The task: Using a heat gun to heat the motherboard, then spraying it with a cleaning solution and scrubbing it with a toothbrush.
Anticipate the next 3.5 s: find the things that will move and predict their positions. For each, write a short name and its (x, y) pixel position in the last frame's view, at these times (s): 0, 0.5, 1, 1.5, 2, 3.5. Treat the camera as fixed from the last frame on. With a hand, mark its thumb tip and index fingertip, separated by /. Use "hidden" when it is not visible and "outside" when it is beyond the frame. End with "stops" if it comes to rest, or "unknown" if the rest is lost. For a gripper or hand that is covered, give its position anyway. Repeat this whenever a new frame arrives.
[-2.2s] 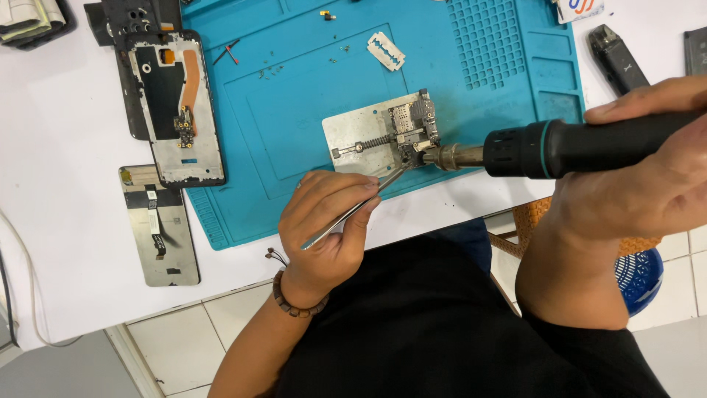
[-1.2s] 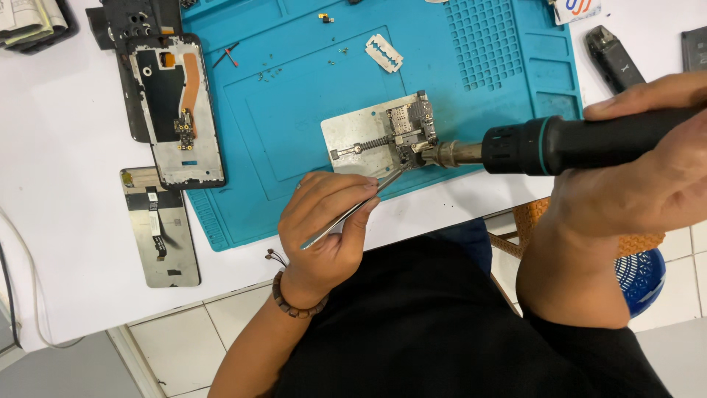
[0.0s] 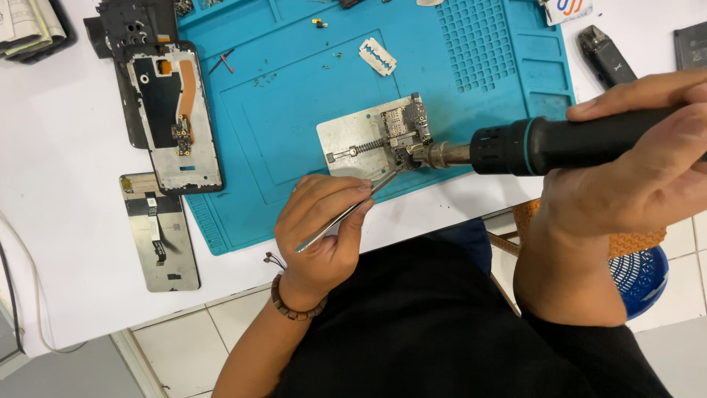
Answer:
black hot air gun: (558, 146) (560, 151) (568, 150) (571, 152) stops
right hand: outside/(624, 124) outside/(646, 113) outside/(673, 93) outside/(675, 90) stops

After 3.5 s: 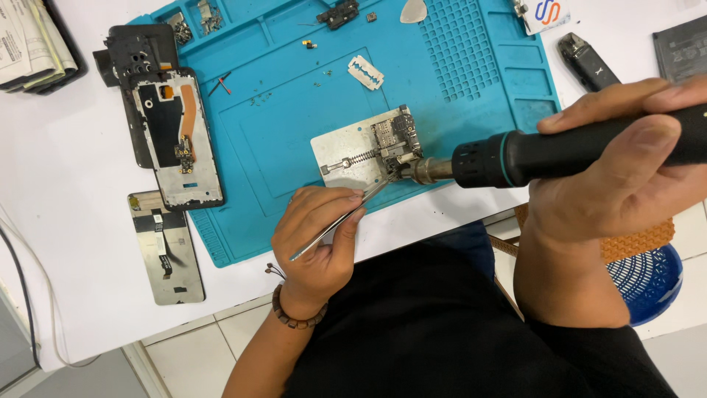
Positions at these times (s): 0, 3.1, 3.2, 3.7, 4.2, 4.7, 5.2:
metal tweezers: (341, 219) (315, 237) (318, 246) (316, 281) (336, 248) (336, 243) (327, 251)
left hand: (359, 207)/(360, 205) (339, 229)/(336, 225) (336, 239)/(335, 233) (327, 267)/(317, 277) (339, 243)/(333, 244) (339, 243)/(333, 241) (331, 245)/(326, 245)

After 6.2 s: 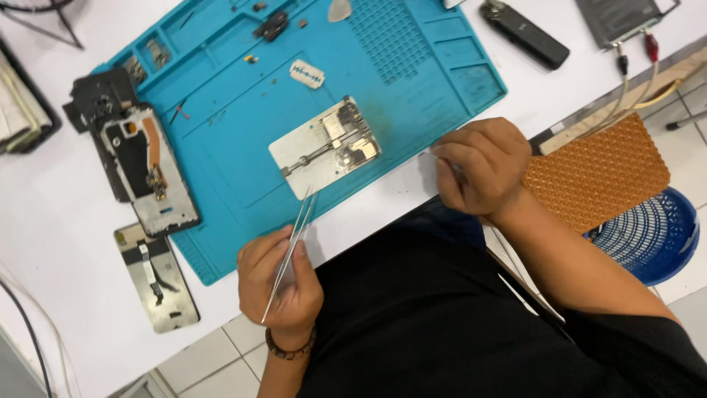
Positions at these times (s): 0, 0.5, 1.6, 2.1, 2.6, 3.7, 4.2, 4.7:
metal tweezers: (287, 256) (290, 252) (296, 243) (298, 242) (301, 235) (290, 245) (242, 263) (244, 276)
wood-fronted desk drawer: (619, 107) (617, 115) (621, 137) stops
left hand: (295, 241)/(288, 244) (298, 239)/(289, 243) (301, 238)/(291, 240) (301, 239)/(292, 236) (306, 233)/(293, 231) (296, 235)/(290, 232) (255, 251)/(247, 247) (254, 258)/(248, 255)
right hand: (449, 158)/(446, 154) outside/(697, 87) (684, 115)/(657, 104) (598, 124)/(604, 110) (643, 87)/(650, 81) (571, 131)/(566, 116) (608, 107)/(611, 109) unknown

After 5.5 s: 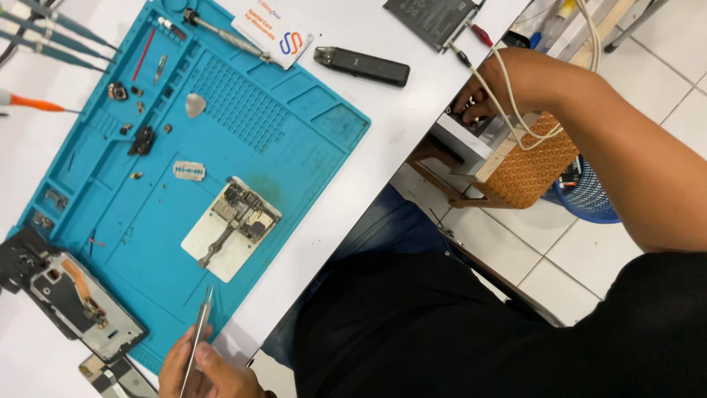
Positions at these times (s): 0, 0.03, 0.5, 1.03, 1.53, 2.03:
metal tweezers: (197, 341) (199, 338) (195, 325) (198, 325) (195, 335) (171, 375)
left hand: (196, 342)/(187, 340) (196, 342)/(188, 340) (193, 345)/(180, 339) (193, 337)/(179, 334) (193, 340)/(187, 340) (175, 356)/(169, 353)
right hand: (467, 124)/(461, 112) (467, 123)/(460, 111) (491, 102)/(488, 100) (469, 121)/(462, 113) (470, 104)/(470, 101) (524, 25)/(522, 27)

